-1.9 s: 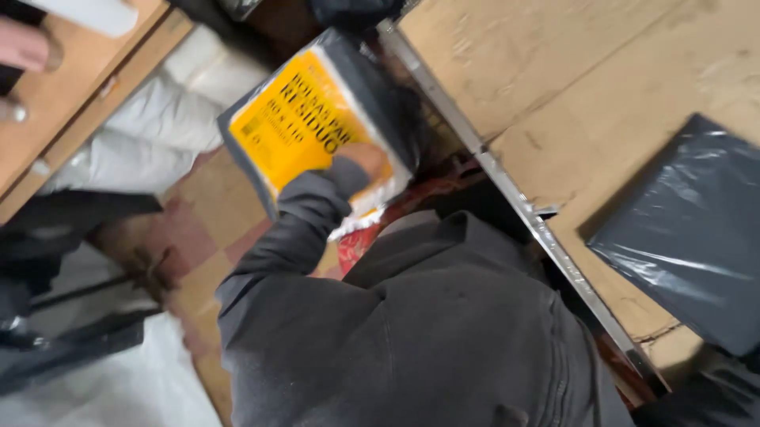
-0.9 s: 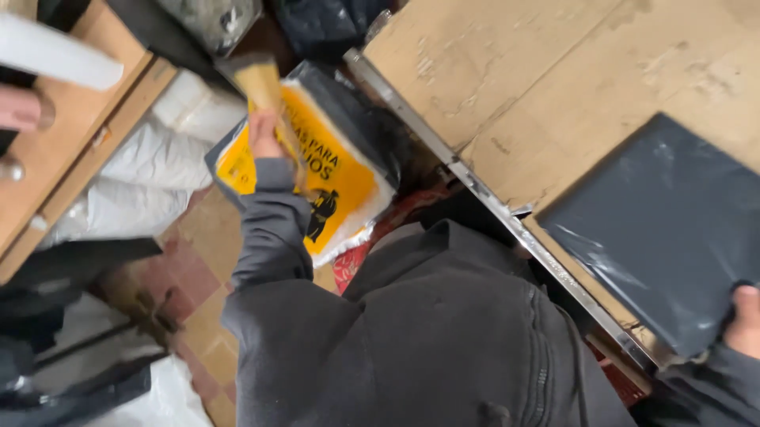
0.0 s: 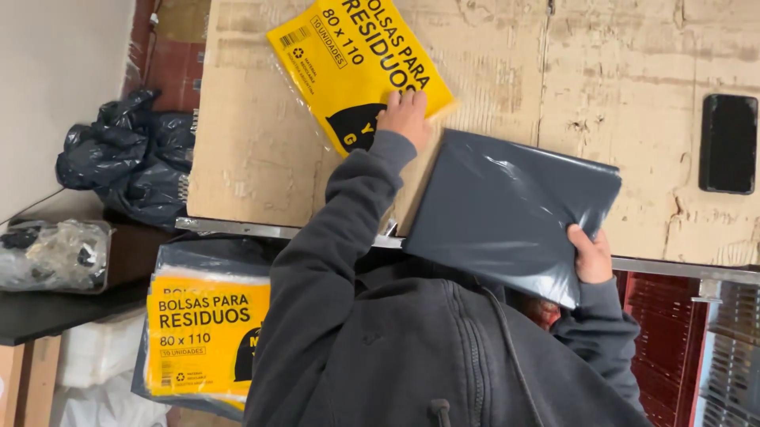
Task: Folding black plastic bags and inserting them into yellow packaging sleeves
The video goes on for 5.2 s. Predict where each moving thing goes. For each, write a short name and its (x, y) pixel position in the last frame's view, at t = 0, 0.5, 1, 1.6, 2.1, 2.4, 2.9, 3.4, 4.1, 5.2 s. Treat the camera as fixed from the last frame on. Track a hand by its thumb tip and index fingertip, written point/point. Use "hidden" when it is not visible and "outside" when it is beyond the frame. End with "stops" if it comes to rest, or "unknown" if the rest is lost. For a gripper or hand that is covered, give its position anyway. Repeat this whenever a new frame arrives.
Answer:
yellow printed packaging sleeve: (360, 65) (366, 74) (366, 71) (354, 76) (355, 69) (347, 52) (364, 55) (443, 153) (470, 143) outside
black plastic bag bundle: (513, 213) (509, 195) (500, 222) (502, 216) (499, 168) (443, 169) (413, 186) (439, 249) hidden hidden
left hand: (423, 120)/(420, 103) (393, 164)/(394, 159) (415, 149)/(402, 147) (405, 141)/(397, 143) (374, 165)/(372, 164) (349, 161)/(344, 150) (332, 169)/(333, 137) (376, 235)/(388, 217) (457, 255)/(472, 256) (436, 203)/(439, 200)
right hand: (573, 226)/(572, 214) (572, 206)/(570, 197) (566, 221)/(560, 208) (566, 210)/(560, 195) (550, 177)/(553, 165) (470, 207)/(470, 207) (459, 102)/(458, 108) (508, 229)/(503, 213) (468, 192)/(446, 187) (740, 270)/(699, 278)

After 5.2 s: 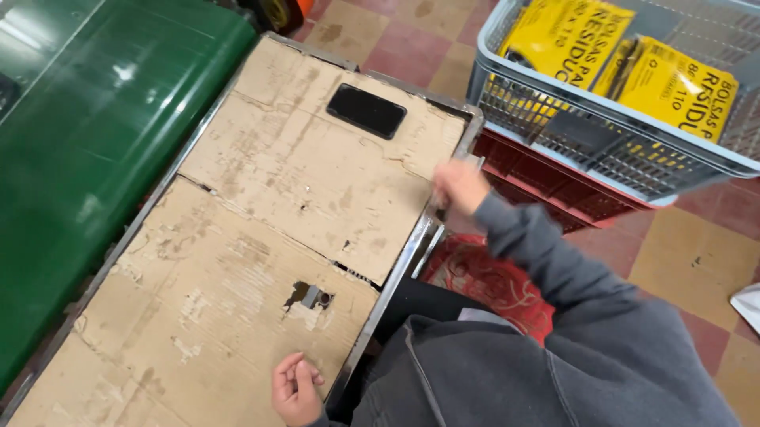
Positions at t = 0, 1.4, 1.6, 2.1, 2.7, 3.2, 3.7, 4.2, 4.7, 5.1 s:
black plastic bag bundle: hidden hidden hidden (51, 271) (223, 380) (272, 374) (274, 378) (259, 370) (253, 418) (192, 301)
left hand: (299, 363)/(300, 356) (143, 277)/(144, 280) (107, 276)/(118, 279) (44, 310)/(80, 294) outside (285, 397)/(273, 385) outside outside outside outside
right hand: (436, 166)/(437, 189) (287, 280)/(307, 272) (286, 279)/(307, 272) (280, 274)/(305, 268) (301, 267)/(291, 252) (353, 248)/(349, 258) (367, 271)/(381, 269) (362, 286)/(355, 286) unknown

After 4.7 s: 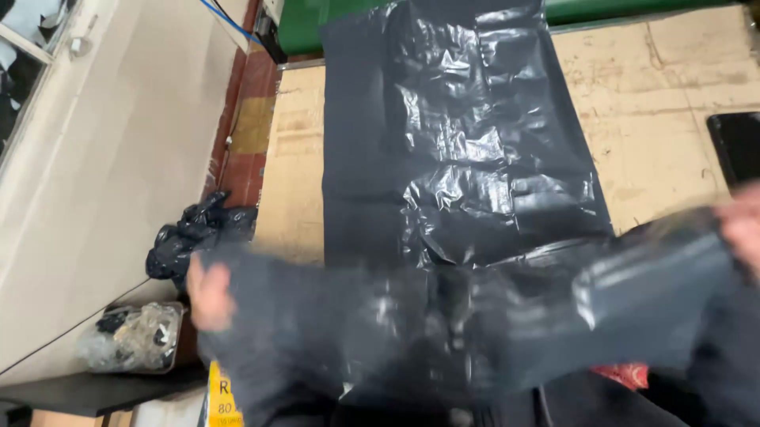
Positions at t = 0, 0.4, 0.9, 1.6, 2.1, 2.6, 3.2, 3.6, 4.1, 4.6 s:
black plastic bag bundle: (457, 208) (455, 113) (459, 161) (447, 176) (457, 161) (463, 201) (462, 139) (465, 159) (470, 164) (455, 163)
left hand: (244, 188)/(263, 171) (317, 181)/(313, 205) (322, 252)/(314, 263) (441, 157)/(437, 127) (404, 120)/(407, 109) (334, 126)/(322, 117) (326, 116)/(323, 111) (334, 213)/(345, 202) (473, 164)/(472, 140) (370, 198)/(350, 167)

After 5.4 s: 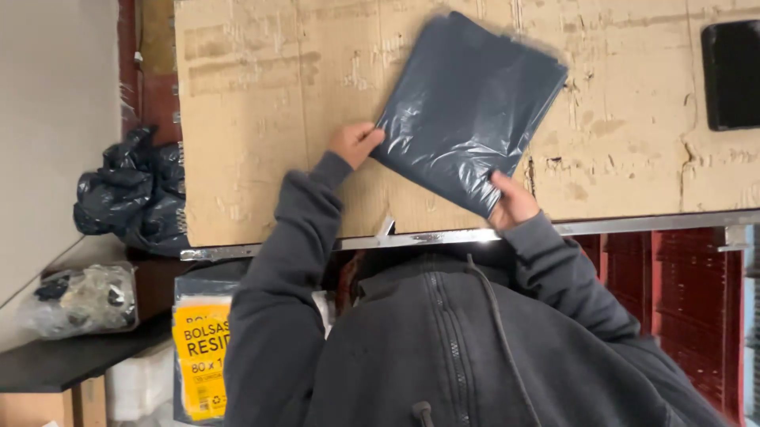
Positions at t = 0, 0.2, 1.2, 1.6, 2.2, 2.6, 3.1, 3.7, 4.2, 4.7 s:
black plastic bag bundle: (469, 113) (474, 118) hidden hidden hidden (458, 145) (506, 191) (496, 186) (478, 135) (404, 164)
yellow printed packaging sleeve: (208, 358) (208, 358) (208, 358) (239, 351) (165, 364) (159, 153) (333, 56) (334, 58) (322, 50) (310, 35)
left hand: (384, 128)/(375, 137) (392, 130)/(378, 136) (272, 288)/(267, 295) (302, 337)/(303, 344) (168, 375)/(172, 382) (236, 126)/(234, 124) (384, 127)/(385, 118) (405, 117)/(391, 117) (353, 142)/(348, 132) (319, 152)/(311, 139)
right hand: (486, 175)/(479, 172) (485, 198)/(483, 181) unknown

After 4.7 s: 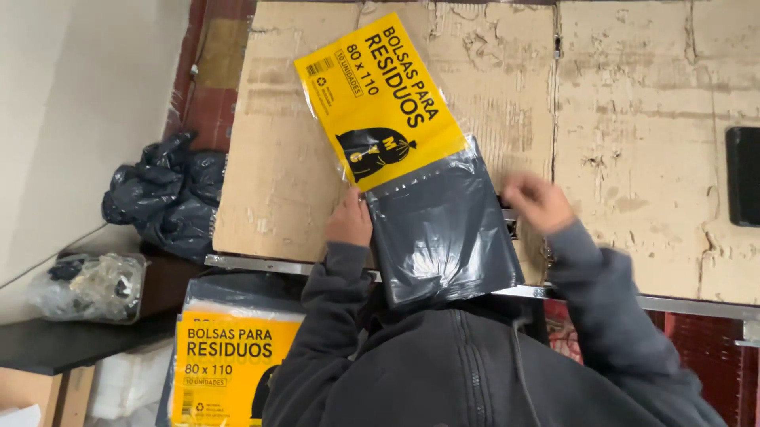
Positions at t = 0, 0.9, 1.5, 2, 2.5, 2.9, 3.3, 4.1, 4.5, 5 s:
black plastic bag bundle: (442, 228) (463, 293) hidden hidden hidden hidden hidden hidden hidden hidden
yellow printed packaging sleeve: (380, 104) (465, 195) (508, 155) outside outside outside hidden hidden hidden hidden
left hand: (363, 203)/(357, 190) (399, 279)/(408, 270) (466, 255)/(479, 257) (432, 273)/(435, 273) (457, 276)/(459, 275) (458, 269)/(461, 268) (420, 171)/(418, 166) (434, 155)/(433, 149) (431, 51)/(426, 52) outside/(405, 1)
right hand: (502, 198)/(502, 195) (530, 274)/(524, 283) (495, 217)/(465, 221) (707, 333)/(700, 295) outside (665, 310)/(648, 338) (523, 193)/(523, 200) (491, 186)/(495, 190) (498, 188)/(501, 193) (504, 185)/(507, 190)

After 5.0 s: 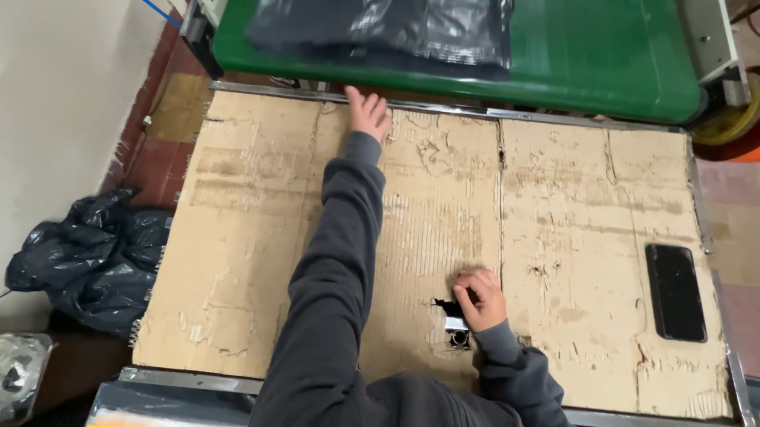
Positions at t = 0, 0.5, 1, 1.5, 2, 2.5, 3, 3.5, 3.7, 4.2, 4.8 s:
black plastic bag bundle: (382, 30) (394, 154) (369, 307) (358, 292) (371, 294) (367, 364) outside outside (404, 262) (388, 214) (413, 250)
left hand: (347, 86)/(362, 96) (318, 202)/(317, 211) outside (265, 317)/(248, 291) (313, 335)/(299, 297) (186, 404)/(199, 415) (212, 424)/(208, 402) outside (168, 239)/(177, 217) (248, 290)/(239, 294) (232, 315)/(233, 321)
right hand: (454, 285)/(458, 289) (488, 262)/(513, 240) (531, 384)/(499, 383) (477, 226)/(486, 227) (501, 238)/(509, 229) (529, 406)/(531, 406) outside outside/(671, 413) (624, 248)/(607, 236) (522, 298)/(514, 271) (538, 360)/(561, 341)

